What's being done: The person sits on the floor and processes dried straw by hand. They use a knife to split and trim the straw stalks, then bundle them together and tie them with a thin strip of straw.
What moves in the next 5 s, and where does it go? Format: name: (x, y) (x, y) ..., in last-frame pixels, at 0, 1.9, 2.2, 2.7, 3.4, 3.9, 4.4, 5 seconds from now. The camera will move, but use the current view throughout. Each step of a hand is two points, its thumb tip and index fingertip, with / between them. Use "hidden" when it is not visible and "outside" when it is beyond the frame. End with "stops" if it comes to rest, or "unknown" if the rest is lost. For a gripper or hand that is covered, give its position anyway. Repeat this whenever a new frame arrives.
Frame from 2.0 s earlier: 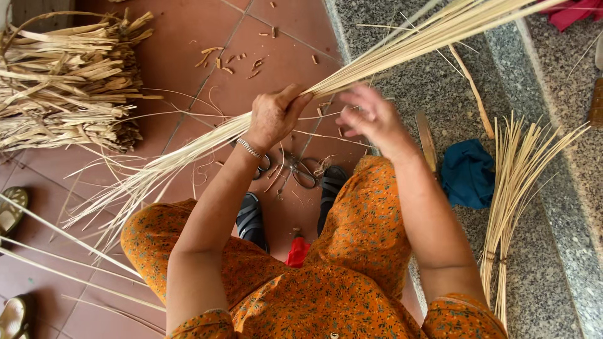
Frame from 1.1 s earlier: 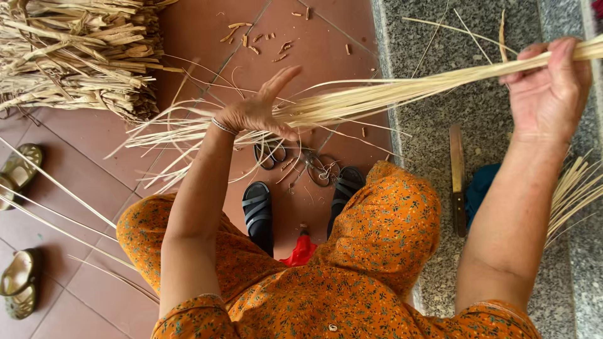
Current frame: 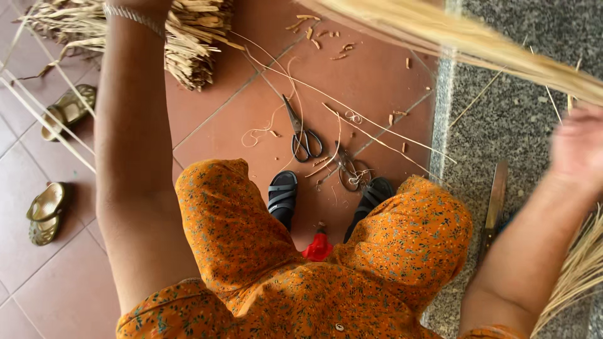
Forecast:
long loose bundle of pale straw strips: (415, 24) (300, 65) stops
knife with dark wooden handle: (492, 215) (545, 165) (558, 113) (355, 117) (320, 146) (344, 130) (370, 114) (355, 122)
single thin straw strip: hidden hidden (293, 62) (329, 100) (357, 107) (346, 115) (347, 107) (314, 123)
left hand: (219, 21)/outside (262, 16)/(271, 11) (291, 66)/(296, 58) (302, 113)/(306, 116) (304, 133)/(308, 129) (276, 150)/(280, 143) (253, 148)/(256, 145) (284, 141)/(288, 139)

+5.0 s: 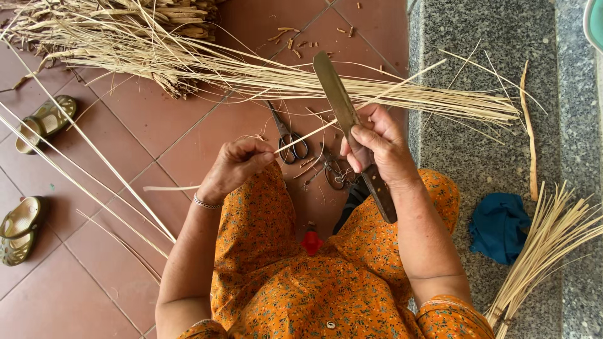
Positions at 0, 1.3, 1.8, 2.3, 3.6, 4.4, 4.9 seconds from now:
knife with dark wooden handle: (355, 137) (360, 130) (357, 139) (328, 158) (341, 143) (371, 129) (395, 117)
single thin straw strip: (301, 138) (294, 113) (309, 115) (326, 118) (322, 131) (293, 148) (259, 162)
left hand: (272, 158)/(276, 155) (260, 128)/(254, 123) (266, 84)/(275, 77) (302, 143)/(308, 137) (249, 188)/(254, 170) (246, 176)/(250, 175) (229, 180)/(233, 177)
right hand: (352, 130)/(349, 121) (362, 115)/(355, 97) (360, 124)/(348, 94) (328, 151)/(316, 122) (339, 135)/(339, 128) (373, 119)/(372, 111) (399, 108)/(397, 98)

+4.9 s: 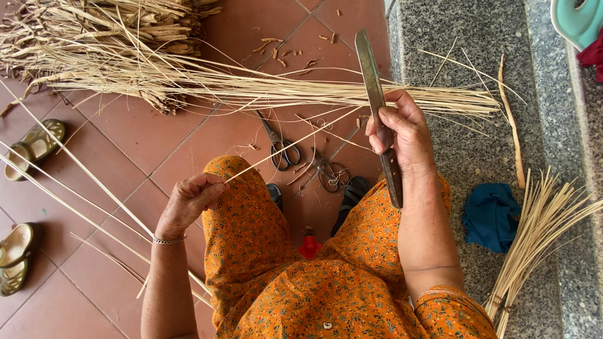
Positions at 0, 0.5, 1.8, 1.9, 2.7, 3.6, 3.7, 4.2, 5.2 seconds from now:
knife with dark wooden handle: (380, 119) (334, 146) (316, 163) (314, 163) (305, 172) (321, 152) (308, 164) (331, 144) (410, 102)
single thin straw strip: (250, 168) (252, 151) (335, 130) (335, 130) (314, 144) (293, 159) (284, 169) (269, 178) (211, 193)
left hand: (220, 187)/(225, 184) (248, 161)/(254, 163) (264, 186)/(267, 181) (263, 187)/(265, 182) (277, 177)/(279, 172) (254, 189)/(257, 181) (269, 183)/(272, 177) (249, 197)/(252, 192) (208, 199)/(210, 195)
right hand: (383, 110)/(380, 101) (340, 144)/(329, 117) (317, 156)/(306, 150) (316, 156)/(305, 153) (306, 162)/(299, 158) (319, 145)/(314, 141) (308, 156)/(303, 153) (332, 135)/(326, 131) (405, 92)/(393, 86)

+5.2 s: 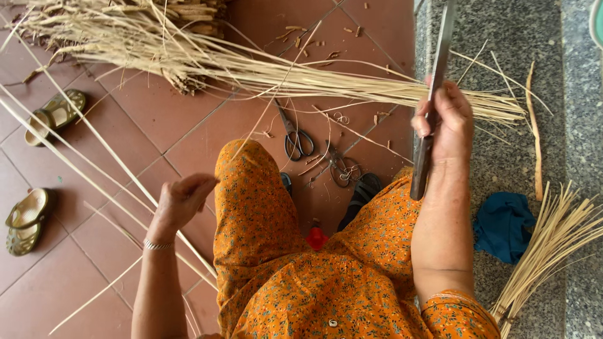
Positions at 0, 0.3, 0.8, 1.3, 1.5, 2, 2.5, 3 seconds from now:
knife with dark wooden handle: (433, 99) (319, 159) (445, 101) (317, 169) (330, 156) (345, 141) (320, 163) (345, 144)
single thin straw strip: (219, 177) (283, 153) (253, 168) (324, 135) (331, 130) (325, 131) stops
left hand: (216, 182)/(217, 179) (281, 154)/(282, 147) (241, 179)/(245, 175) (296, 163)/(301, 155) (286, 169)/(292, 165) (253, 189)/(254, 171) (284, 166)/(286, 161) (268, 179)/(269, 175)
right hand: (429, 88)/(417, 80) (321, 149)/(308, 129) (445, 83)/(443, 67) (317, 162)/(306, 152) (333, 148)/(325, 138) (344, 135)/(341, 125) (318, 153)/(311, 143) (339, 131)/(331, 126)

